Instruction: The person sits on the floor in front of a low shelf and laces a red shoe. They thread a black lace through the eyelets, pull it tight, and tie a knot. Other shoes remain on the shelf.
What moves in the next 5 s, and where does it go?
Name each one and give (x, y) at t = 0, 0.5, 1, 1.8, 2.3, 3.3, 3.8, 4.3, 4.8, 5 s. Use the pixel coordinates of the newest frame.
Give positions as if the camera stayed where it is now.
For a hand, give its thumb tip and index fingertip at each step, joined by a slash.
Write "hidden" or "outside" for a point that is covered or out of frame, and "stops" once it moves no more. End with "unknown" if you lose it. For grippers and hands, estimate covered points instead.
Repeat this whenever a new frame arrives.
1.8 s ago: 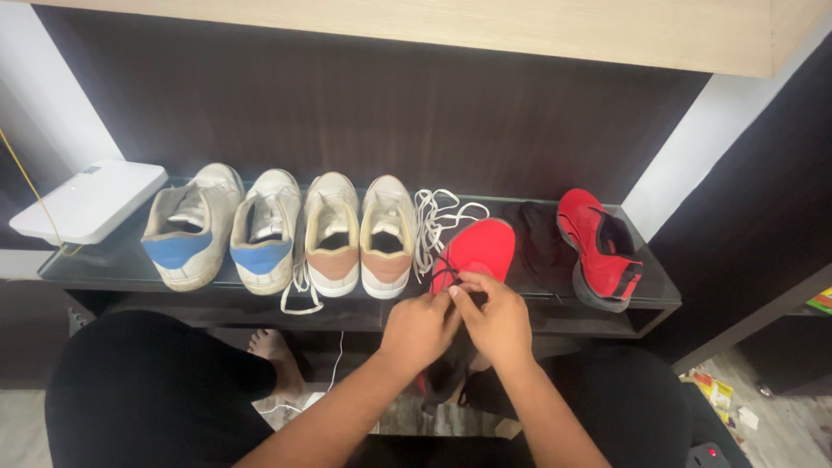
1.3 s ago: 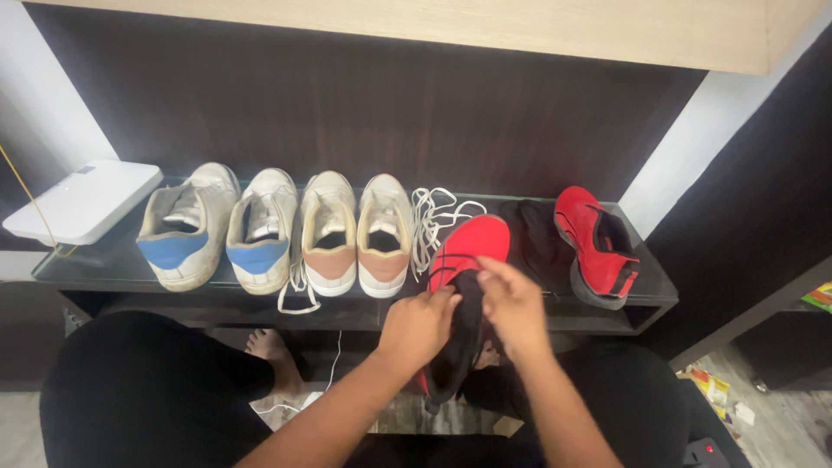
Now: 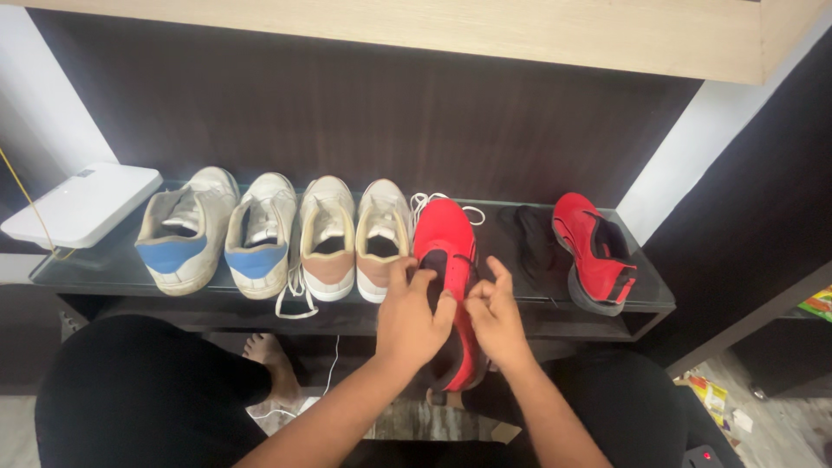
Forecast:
black shoelace: (467, 261) (464, 271) (469, 279) (474, 279) (465, 277) (460, 290) (460, 291) (457, 295) (470, 291) (477, 286)
left hand: (448, 294)/(430, 277) (446, 297)/(437, 287) (449, 304)/(442, 293) (448, 299)/(443, 285) (440, 292)/(433, 280) (446, 302)/(441, 285) (446, 305)/(442, 287) (448, 309)/(448, 292) (456, 312)/(463, 288) (454, 315)/(464, 287)
right hand: (471, 300)/(488, 262) (459, 287)/(471, 275) (469, 284)/(476, 284) (477, 282)/(476, 287) (475, 284)/(474, 275) (458, 293)/(464, 296) (457, 295)/(464, 299) (456, 292)/(458, 304) (469, 296)/(478, 292) (466, 305)/(484, 293)

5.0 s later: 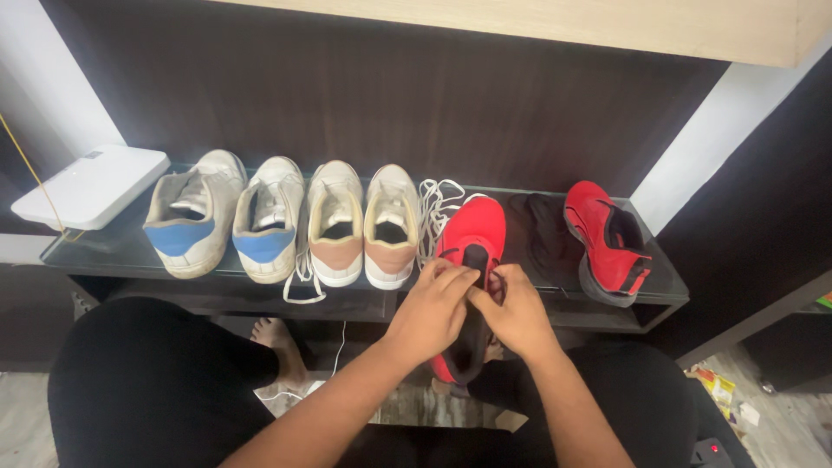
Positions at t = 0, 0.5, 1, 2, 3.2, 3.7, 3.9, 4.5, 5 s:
black shoelace: (486, 273) (488, 261) (492, 273) (496, 279) (480, 285) (451, 304) (436, 314) (448, 331) (451, 310)
left hand: (462, 302)/(473, 273) (460, 291)/(452, 270) (454, 285)/(451, 270) (465, 294)/(462, 271) (482, 312)/(478, 288) (498, 310)/(481, 277) (501, 307)/(487, 278) (485, 294)/(483, 282) (484, 277)/(483, 273)
right hand: (475, 292)/(493, 280) (492, 279)/(496, 259) (495, 281)/(498, 269) (497, 288)/(499, 278) (481, 288)/(480, 282) (391, 365)/(378, 348) (360, 397)/(346, 383) (493, 303)/(513, 314) (502, 283)/(508, 299)

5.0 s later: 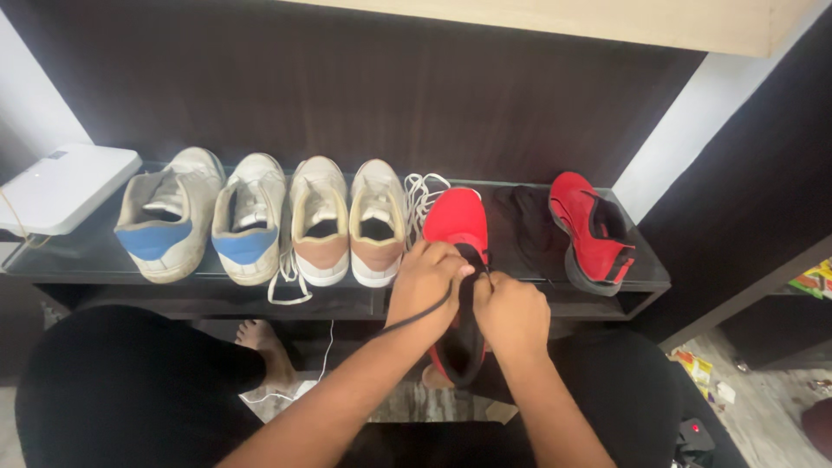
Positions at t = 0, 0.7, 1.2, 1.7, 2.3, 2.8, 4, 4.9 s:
red shoe: (459, 281) (472, 277) (472, 276) (467, 276) (469, 278) (464, 273) (475, 273) (479, 274)
black shoelace: (434, 304) (377, 201) (257, 212) (265, 226) (435, 252) (514, 350) (512, 335) (483, 307)
left hand: (467, 270)/(466, 266) (282, 161)/(288, 167) outside/(10, 166) outside/(3, 195) (376, 208)/(400, 211) (510, 377)/(513, 371) (485, 335)/(482, 335) (472, 307)/(476, 291)
right hand: (485, 275)/(491, 291) (511, 266)/(512, 280) (510, 264)/(511, 280) (505, 263)/(508, 278) (499, 266)/(512, 289) (490, 269)/(498, 290) stops

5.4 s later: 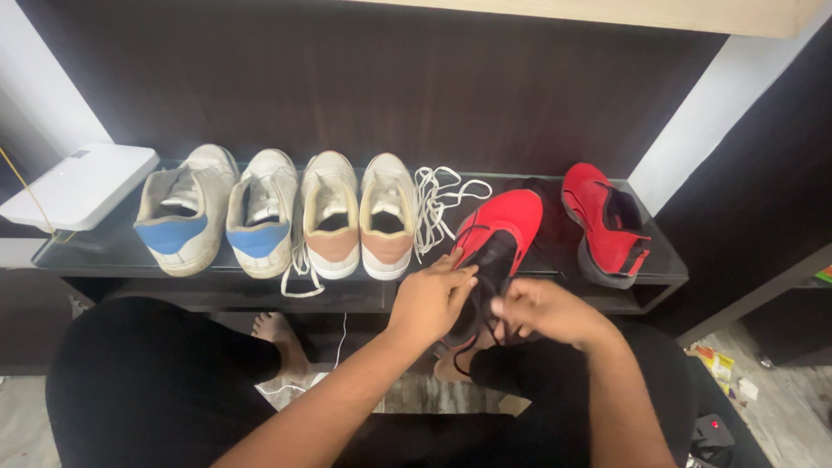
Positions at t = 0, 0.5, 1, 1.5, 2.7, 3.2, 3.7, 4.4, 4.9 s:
black shoelace: (497, 319) (555, 255) (531, 261) (505, 258) (484, 253) (485, 251) (484, 252) (484, 259) (478, 258)
left hand: (472, 281)/(474, 269) (472, 278)/(471, 274) (482, 270)/(483, 247) (463, 244)/(466, 236) (465, 262)/(471, 254) (468, 265)/(472, 255) (468, 267)/(471, 258) (470, 273)/(474, 261) (478, 280)/(478, 270)
right hand: (498, 301)/(505, 315) (567, 255)/(556, 241) (557, 240)/(536, 236) (510, 255)/(508, 246) (486, 261)/(493, 258) (488, 258)/(493, 256) (487, 260)/(491, 258) (484, 262)/(491, 269) (492, 265)/(491, 270)

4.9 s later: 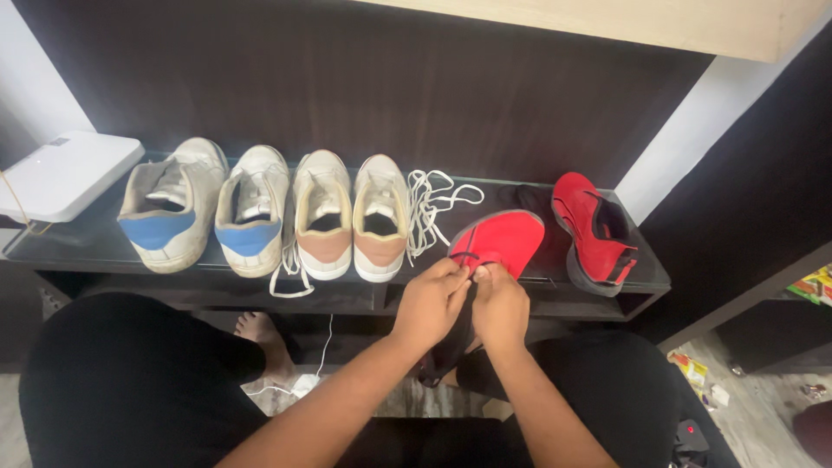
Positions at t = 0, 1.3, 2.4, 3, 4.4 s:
right hand: (482, 268)/(481, 273) (470, 278)/(466, 279) (468, 276)/(473, 273) (475, 269)/(480, 263) (463, 282)/(470, 292)

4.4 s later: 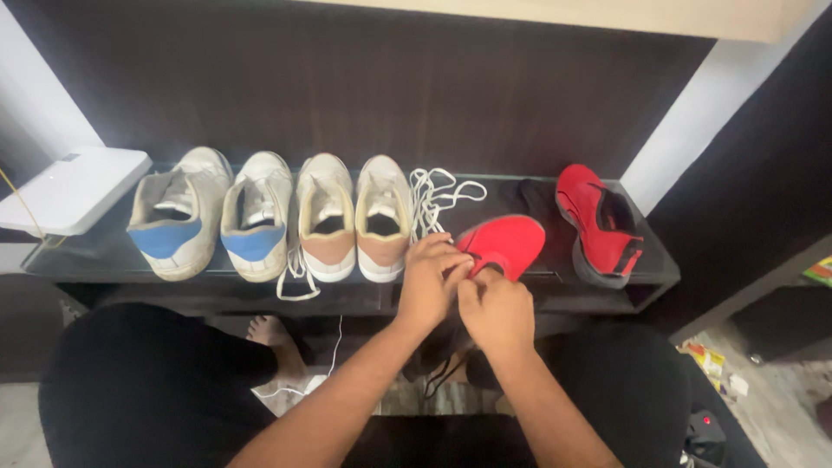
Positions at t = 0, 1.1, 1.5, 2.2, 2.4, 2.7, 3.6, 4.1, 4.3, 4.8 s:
black shoelace: (465, 263) (467, 251) (448, 231) (376, 205) (341, 202) (319, 208) (360, 229) (369, 231) (363, 235) (338, 224)
left hand: (467, 268)/(467, 260) (458, 253)/(456, 248) (421, 209)/(418, 208) (276, 161)/(277, 168) (196, 159)/(199, 161) (176, 166)/(169, 169) (452, 265)/(452, 248) (446, 255)/(448, 250) (434, 245)/(436, 241) (406, 222)/(413, 219)
right hand: (466, 278)/(474, 287) (472, 269)/(486, 288) (472, 267)/(481, 268) (471, 268)/(479, 272) stops

